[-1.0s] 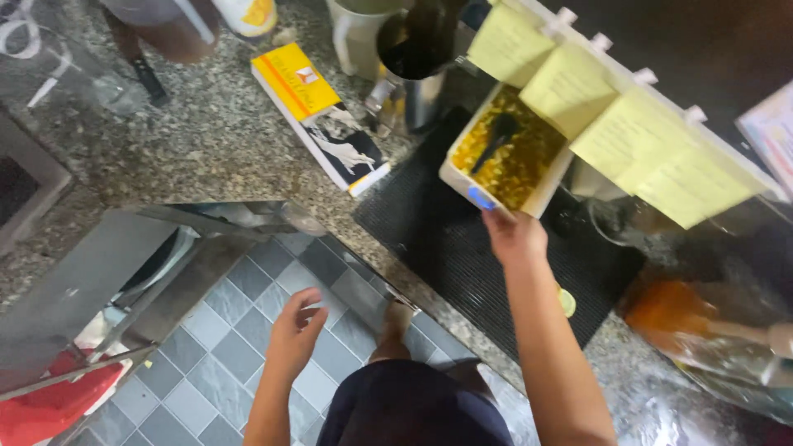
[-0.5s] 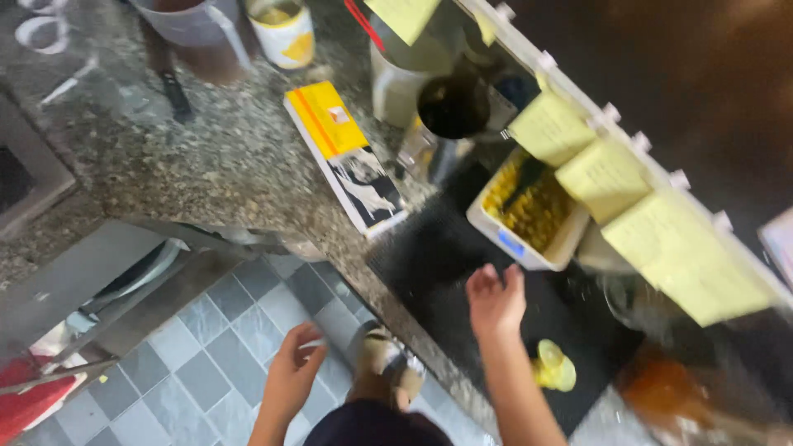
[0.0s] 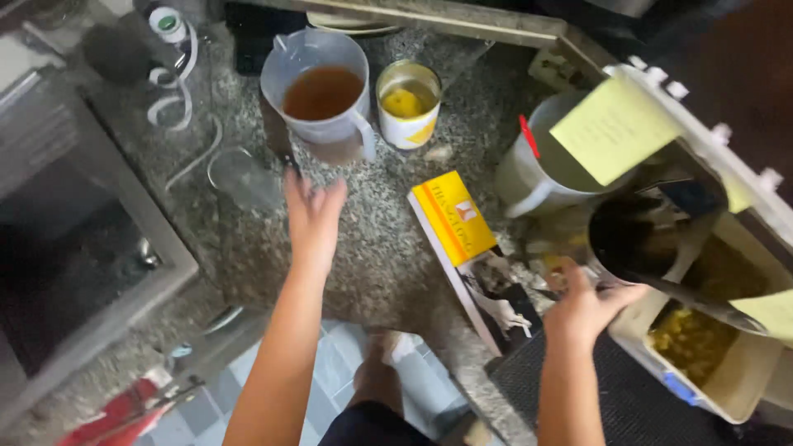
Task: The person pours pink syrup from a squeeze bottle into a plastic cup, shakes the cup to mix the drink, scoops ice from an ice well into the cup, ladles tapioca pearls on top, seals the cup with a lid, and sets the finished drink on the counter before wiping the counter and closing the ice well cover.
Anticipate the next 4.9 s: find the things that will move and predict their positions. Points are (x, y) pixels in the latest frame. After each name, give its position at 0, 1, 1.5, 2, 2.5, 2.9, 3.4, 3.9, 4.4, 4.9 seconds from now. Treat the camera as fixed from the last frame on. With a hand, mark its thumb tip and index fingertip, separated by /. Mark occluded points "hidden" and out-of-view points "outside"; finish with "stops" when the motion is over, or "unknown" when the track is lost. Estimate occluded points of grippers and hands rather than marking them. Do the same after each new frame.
clear plastic pitcher of brown tea: (321, 97) (334, 101) (352, 104) (251, 84) stops
left hand: (339, 184)/(288, 165) (324, 120)/(292, 77) (350, 114)/(312, 73) (193, 346)/(157, 324) outside outside outside outside outside outside
right hand: (567, 256)/(639, 250) (553, 301)/(609, 275) (550, 270)/(592, 233) (476, 203)/(482, 175) unknown

